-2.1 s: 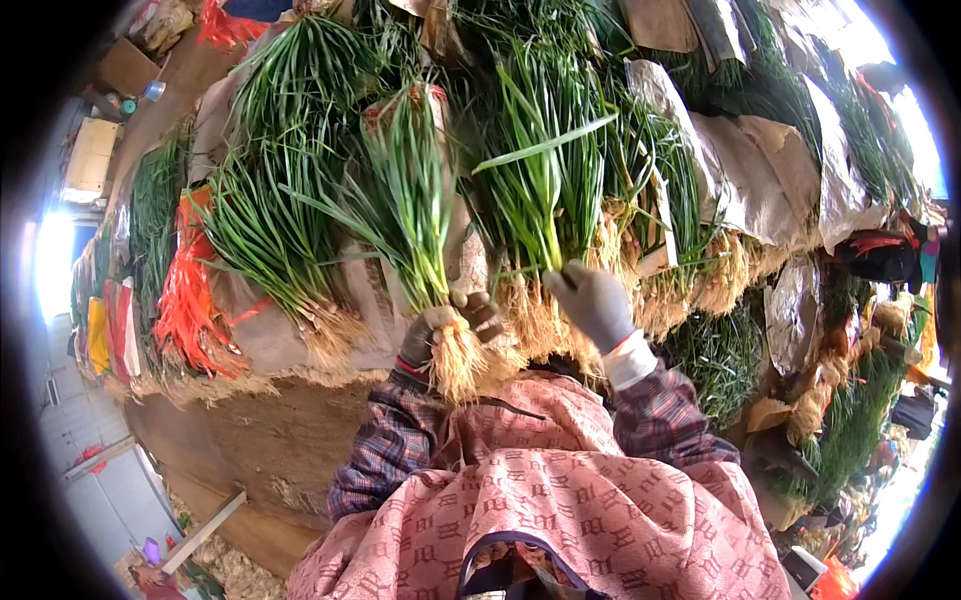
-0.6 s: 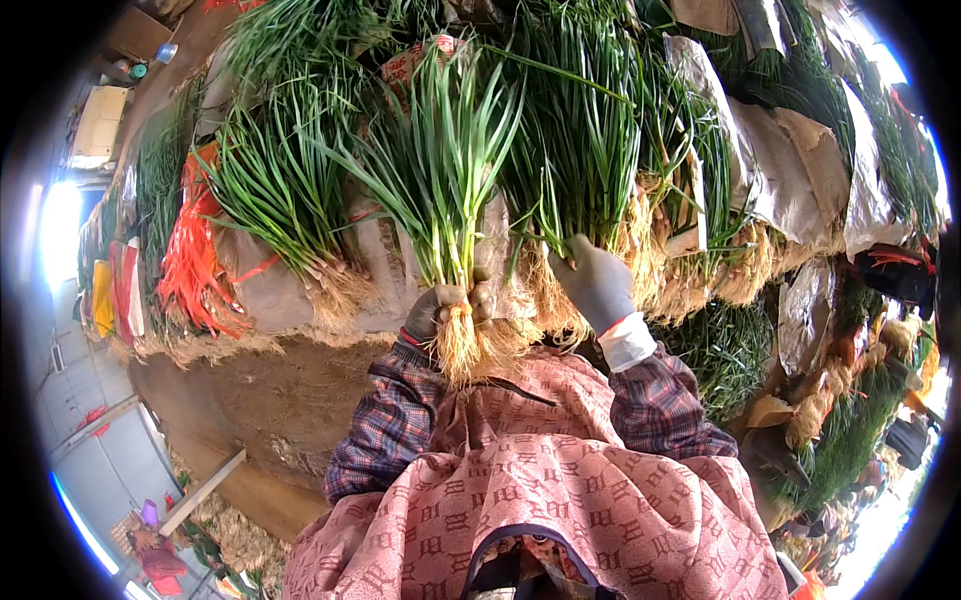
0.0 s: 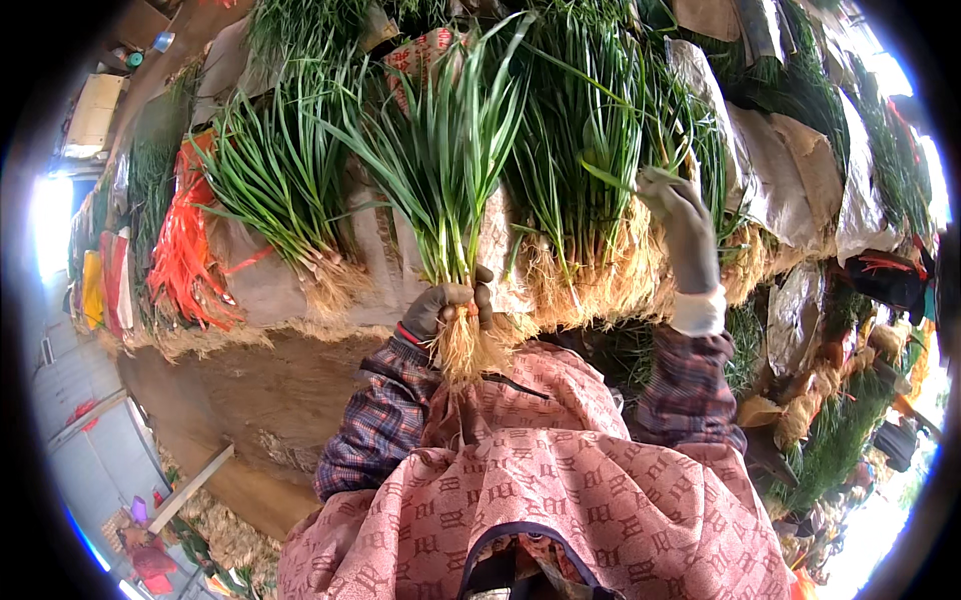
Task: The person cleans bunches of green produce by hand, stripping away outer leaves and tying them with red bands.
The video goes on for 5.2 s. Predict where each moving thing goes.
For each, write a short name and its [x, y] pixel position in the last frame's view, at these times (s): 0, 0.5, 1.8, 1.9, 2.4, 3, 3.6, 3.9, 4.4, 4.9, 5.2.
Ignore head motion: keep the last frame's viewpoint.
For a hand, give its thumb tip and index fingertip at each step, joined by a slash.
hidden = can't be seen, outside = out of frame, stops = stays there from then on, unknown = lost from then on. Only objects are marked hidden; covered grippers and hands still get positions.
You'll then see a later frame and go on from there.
bunch of green garlic stalks: [446, 210] [475, 211] [452, 208] [453, 208] [448, 211] [438, 210] [485, 201] [497, 204] [500, 206] [490, 201] [492, 201]
left hand: [463, 293]/[488, 276] [494, 294]/[514, 293] [468, 294]/[484, 300] [471, 292]/[497, 282] [451, 297]/[480, 286] [428, 309]/[450, 297] [489, 279]/[518, 272] [509, 277]/[536, 265] [518, 285]/[537, 274] [499, 282]/[523, 271] [499, 281]/[522, 266]
right hand: [672, 182]/[654, 179] [513, 314]/[526, 315] [506, 245]/[508, 250] [513, 238]/[515, 235] [498, 228]/[489, 253] [483, 225]/[476, 241] [615, 229]/[617, 247] [628, 234]/[617, 242] [569, 247]/[565, 244] [806, 310]/[797, 304] [727, 294]/[727, 281]

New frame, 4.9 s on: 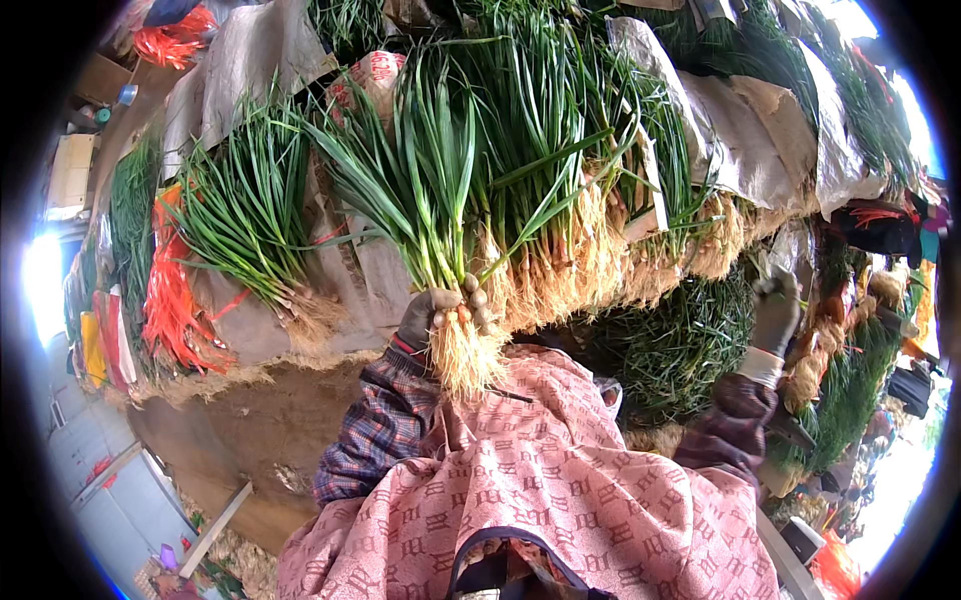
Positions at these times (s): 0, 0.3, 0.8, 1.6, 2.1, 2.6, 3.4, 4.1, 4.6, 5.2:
bunch of green garlic stalks: [429, 220] [431, 221] [355, 221] [416, 193] [421, 208] [432, 219] [421, 225] stops
left hand: [450, 299]/[472, 283] [449, 298]/[470, 279] [380, 301]/[395, 268] [433, 271]/[472, 243] [443, 282]/[464, 258] [457, 292]/[479, 282] [439, 306]/[461, 288] [429, 304]/[449, 287] [429, 304]/[442, 304] [423, 306]/[444, 291]
right hand: [788, 275]/[778, 271] [699, 272]/[698, 258] [511, 148]/[522, 162] [647, 192]/[639, 194] [544, 243]/[562, 251] [509, 233]/[492, 243] [503, 231]/[507, 233] [545, 212]/[542, 231] [473, 229]/[465, 243] [471, 212]/[464, 222]

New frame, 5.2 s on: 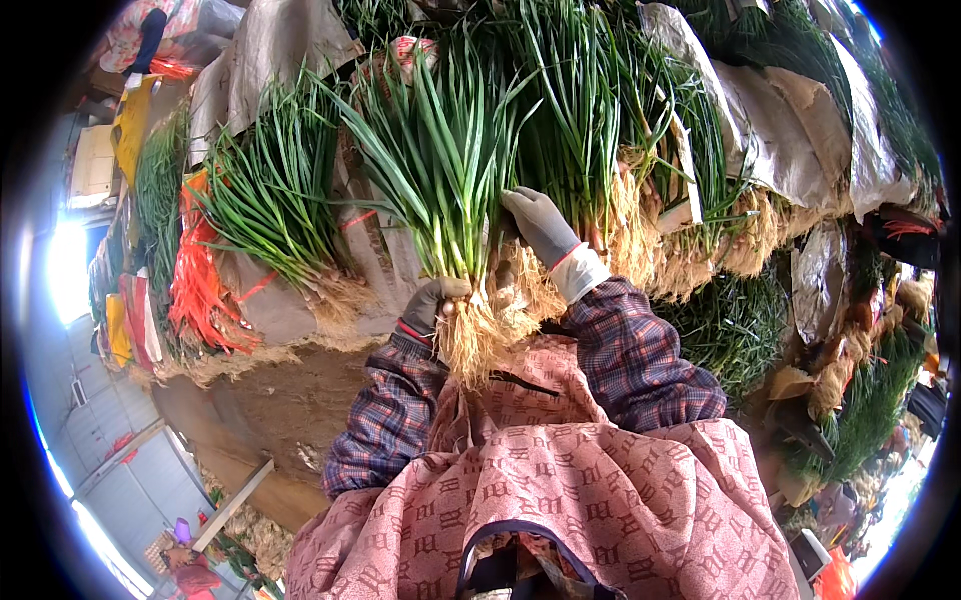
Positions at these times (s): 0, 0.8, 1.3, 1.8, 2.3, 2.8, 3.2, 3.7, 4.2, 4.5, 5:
bunch of green garlic stalks: [447, 213] [455, 213] [428, 190] [454, 200] [447, 211] [453, 208] [464, 209] [437, 191] [451, 204] [459, 210] [430, 215]
left hand: [451, 290]/[473, 276] [471, 273]/[500, 262] [435, 263]/[482, 226] [475, 268]/[503, 253] [453, 273]/[488, 259] [455, 283]/[485, 268] [469, 284]/[506, 266] [464, 268]/[484, 243] [475, 273]/[498, 257] [485, 274]/[496, 284] [436, 296]/[462, 272]
right hand: [503, 196]/[496, 207] [503, 214]/[503, 219] [773, 291]/[778, 290] [583, 217]/[599, 226] [521, 203]/[517, 199] [488, 196]/[511, 199] [506, 207]/[502, 220] [546, 247]/[566, 258] [528, 257]/[529, 254] [509, 217]/[536, 228] [604, 168]/[582, 168]

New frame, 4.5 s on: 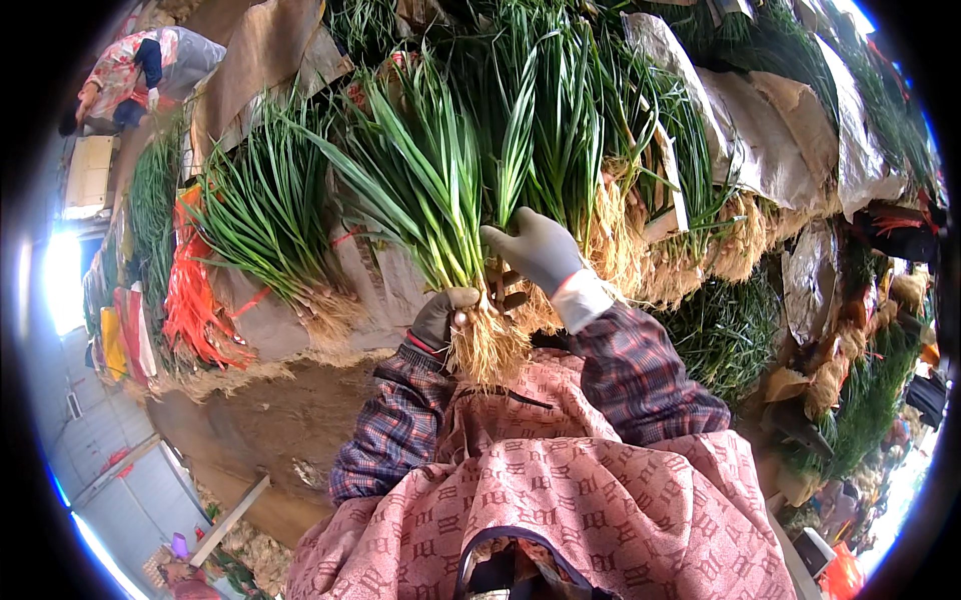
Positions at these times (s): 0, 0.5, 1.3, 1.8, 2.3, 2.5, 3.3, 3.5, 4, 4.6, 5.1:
bunch of green garlic stalks: [443, 228] [414, 234] [434, 232] [433, 230] [441, 233] [432, 232] [414, 232] [412, 233] [423, 224] stops
left hand: [470, 289]/[482, 299] [423, 313]/[447, 289] [455, 299]/[478, 277] [447, 291]/[476, 263] [430, 287]/[476, 276] [439, 300]/[470, 281] [429, 287]/[453, 288] [426, 288]/[455, 274] [436, 279]/[465, 262] [443, 279]/[471, 258] [433, 276]/[460, 258]
right hand: [492, 233]/[520, 242] [583, 180]/[562, 181] [491, 239]/[490, 252] [501, 219]/[498, 239] [506, 247]/[491, 244] [513, 245]/[497, 238] [475, 265]/[493, 261] [497, 232]/[485, 246] [476, 222]/[472, 225] [527, 251]/[544, 256] [527, 206]/[513, 205]

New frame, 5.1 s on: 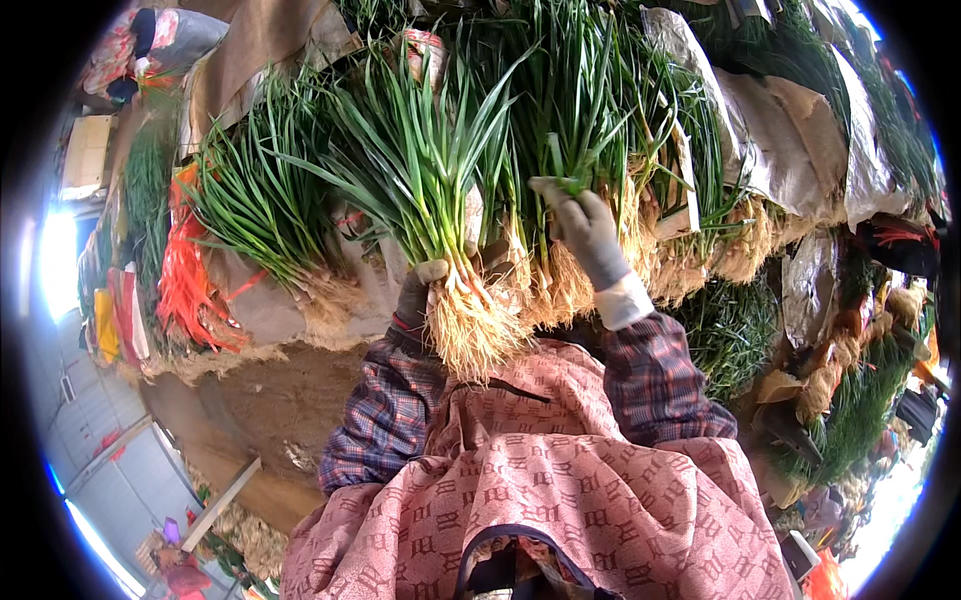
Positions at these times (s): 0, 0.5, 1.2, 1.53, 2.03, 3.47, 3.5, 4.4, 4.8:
bunch of green garlic stalks: [432, 207] [435, 208] [437, 211] [406, 217] [249, 209] [398, 222] [403, 225] [421, 219] [425, 223]
left hand: [443, 263]/[472, 245] [444, 268]/[469, 249] [455, 267]/[476, 267] [414, 289]/[443, 264] [264, 270]/[287, 194] [411, 278]/[443, 244] [412, 278]/[444, 245] [436, 273]/[469, 247] [443, 278]/[475, 254]
right hand: [545, 196]/[529, 193] [489, 224]/[481, 243] [487, 218]/[495, 214] [639, 185]/[624, 183] [714, 244]/[722, 240] [667, 270]/[671, 249] [631, 260]/[628, 244] [510, 219]/[506, 219] [477, 231]/[492, 235]

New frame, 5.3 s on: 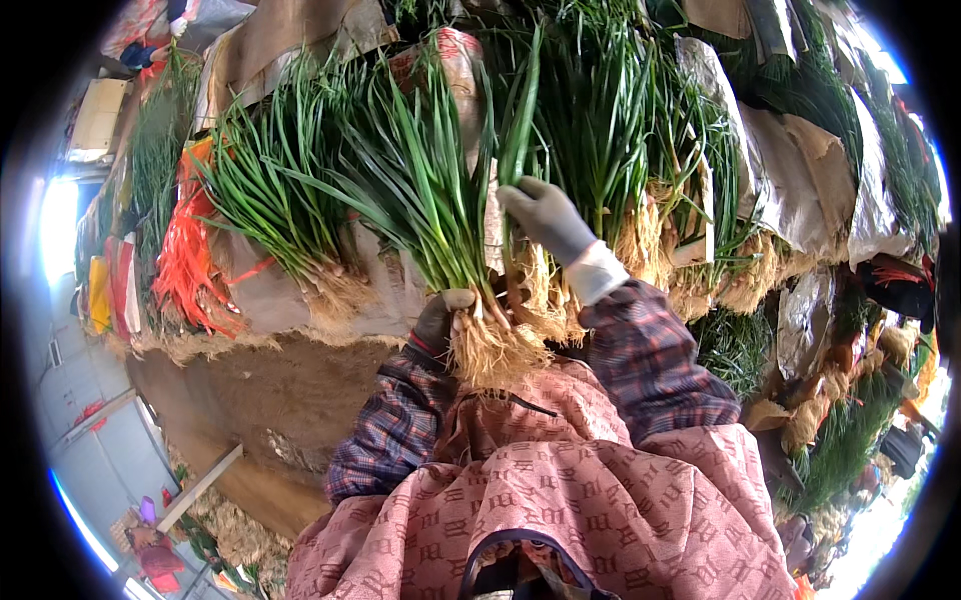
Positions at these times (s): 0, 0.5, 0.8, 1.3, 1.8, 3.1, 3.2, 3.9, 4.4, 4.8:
bunch of green garlic stalks: [443, 232] [443, 224] [444, 219] [422, 231] [441, 220] [453, 233] [457, 236] [259, 235] [268, 227] [457, 231]
left hand: [464, 291]/[487, 302] [491, 278]/[504, 289] [489, 292]/[493, 297] [441, 310]/[470, 279] [448, 297]/[484, 271] [460, 299]/[483, 287] [460, 300]/[484, 287] [241, 282]/[245, 294] [266, 271]/[279, 247] [463, 295]/[490, 279]
right hand: [504, 191]/[507, 197] [464, 216]/[472, 211] [458, 228]/[473, 246] [784, 282]/[777, 300] [558, 233]/[567, 231] [509, 225]/[506, 239] [519, 226]/[517, 241] [698, 281]/[700, 274] [571, 238]/[562, 232] [529, 324]/[535, 308]

